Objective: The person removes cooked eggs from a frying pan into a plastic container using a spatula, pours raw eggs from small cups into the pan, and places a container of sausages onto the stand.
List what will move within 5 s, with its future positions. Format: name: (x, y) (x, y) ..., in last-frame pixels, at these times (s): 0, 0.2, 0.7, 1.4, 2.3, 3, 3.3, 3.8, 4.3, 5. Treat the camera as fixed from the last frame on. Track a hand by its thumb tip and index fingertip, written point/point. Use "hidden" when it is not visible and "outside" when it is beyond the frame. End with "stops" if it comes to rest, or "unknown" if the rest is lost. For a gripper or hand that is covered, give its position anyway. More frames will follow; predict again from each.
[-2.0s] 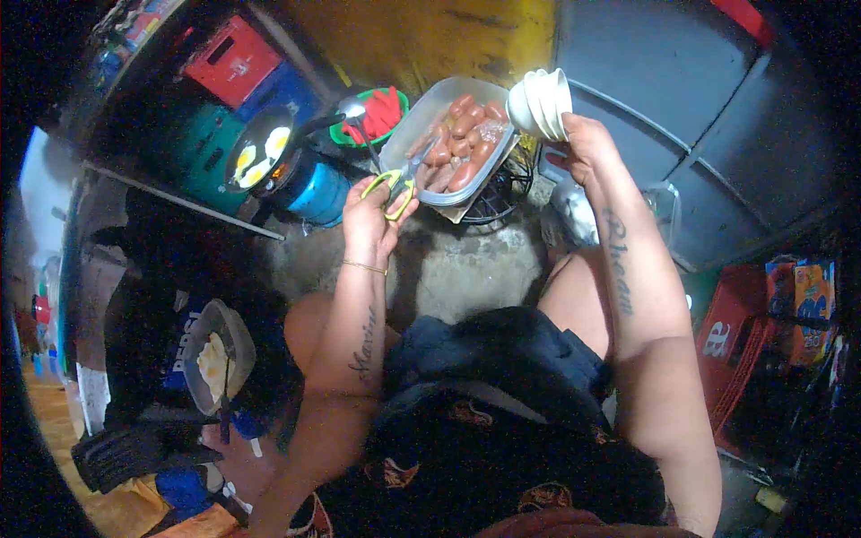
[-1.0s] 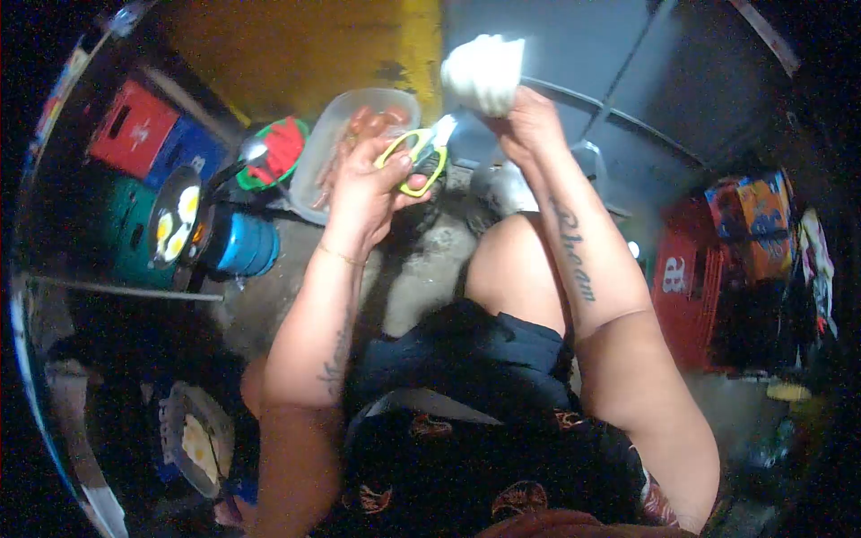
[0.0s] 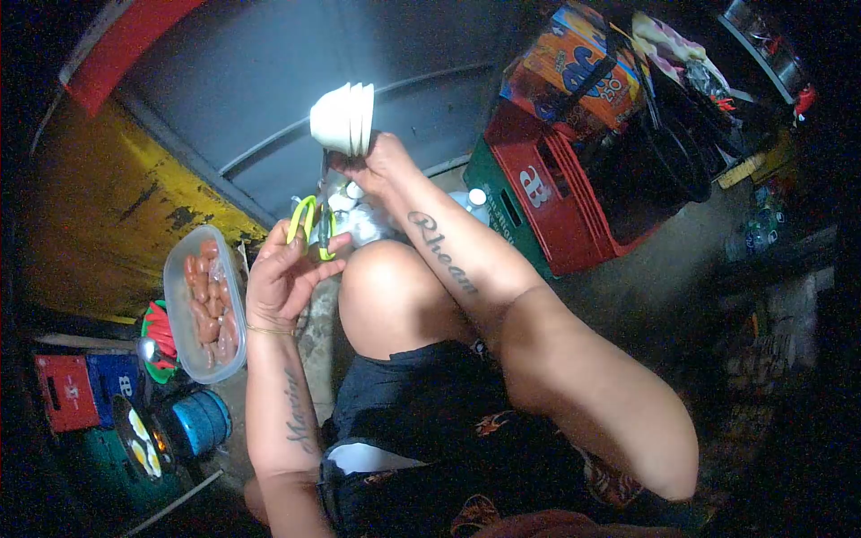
stack of small white cups: (343, 120) (350, 103) (345, 177) (300, 168) (320, 177) (235, 225) (163, 448) outside outside outside
yellow-green handled scissors: (316, 222) (305, 234) (256, 252) (590, 38) (567, 38) hidden hidden hidden hidden hidden
left hand: (296, 238)/(313, 214) (287, 263)/(299, 242) (244, 282)/(250, 284) (625, 71)/(625, 53) (282, 184)/(256, 180) (220, 261)/(210, 240) (175, 485)/(158, 472) outside outside outside
right hand: (348, 124)/(340, 125) (363, 108)/(353, 109) (366, 165)/(372, 156) (326, 170)/(331, 169) (338, 165)/(349, 165) (326, 135)/(322, 122) (326, 150)/(324, 144) (304, 149)/(304, 137) (262, 152)/(267, 140) (186, 210)/(187, 202)

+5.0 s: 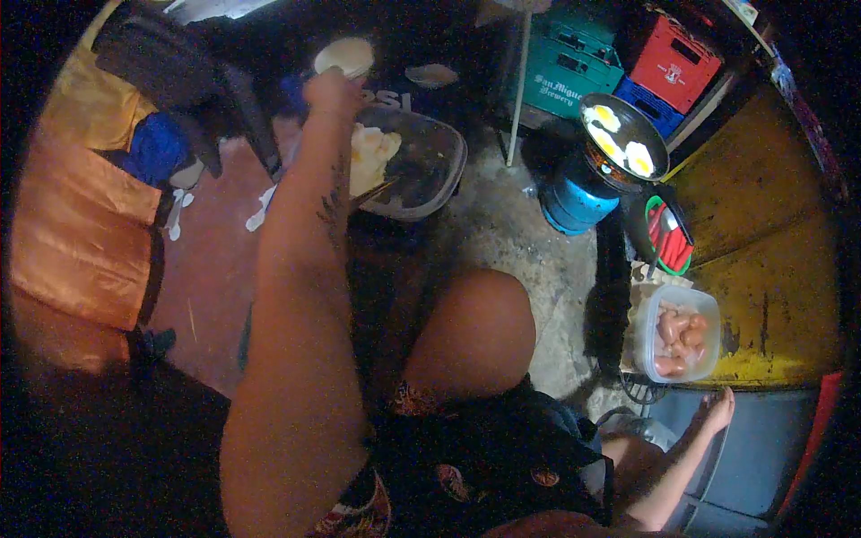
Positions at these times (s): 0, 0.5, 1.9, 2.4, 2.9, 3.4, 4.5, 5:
stack of small white cups: (344, 61) (317, 79) (300, 205) stops
purple-handled spatula: (363, 198) (363, 198) (363, 198) (363, 198) (358, 193) (362, 183) (641, 166) (647, 169)
left hand: (347, 62)/(342, 67) (293, 83)/(302, 86) (295, 237)/(290, 235) (365, 294)/(361, 280) (333, 218)/(327, 197) (317, 247)/(303, 241) (615, 159)/(620, 155) (636, 170)/(632, 165)
right hand: (726, 391)/(728, 386) (696, 411)/(696, 416) (707, 405)/(704, 407) (711, 395)/(709, 396) (714, 402)/(708, 402) (711, 390)/(705, 389) (710, 416)/(708, 418) (711, 411)/(708, 412)

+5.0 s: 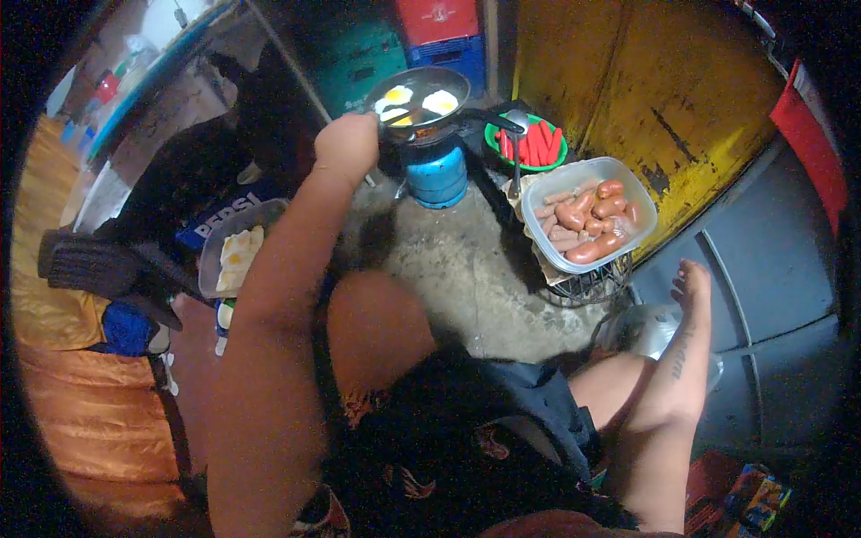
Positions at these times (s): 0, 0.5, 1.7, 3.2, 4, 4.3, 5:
purple-handled spatula: (389, 120) (390, 112) (396, 117) (367, 131) (370, 135) (358, 120) (371, 115)
left hand: (364, 133)/(366, 131) (370, 122)/(374, 119) (378, 136)/(379, 127) (346, 136)/(343, 131) (352, 133)/(351, 128) (337, 132)/(337, 123) (346, 137)/(337, 127)

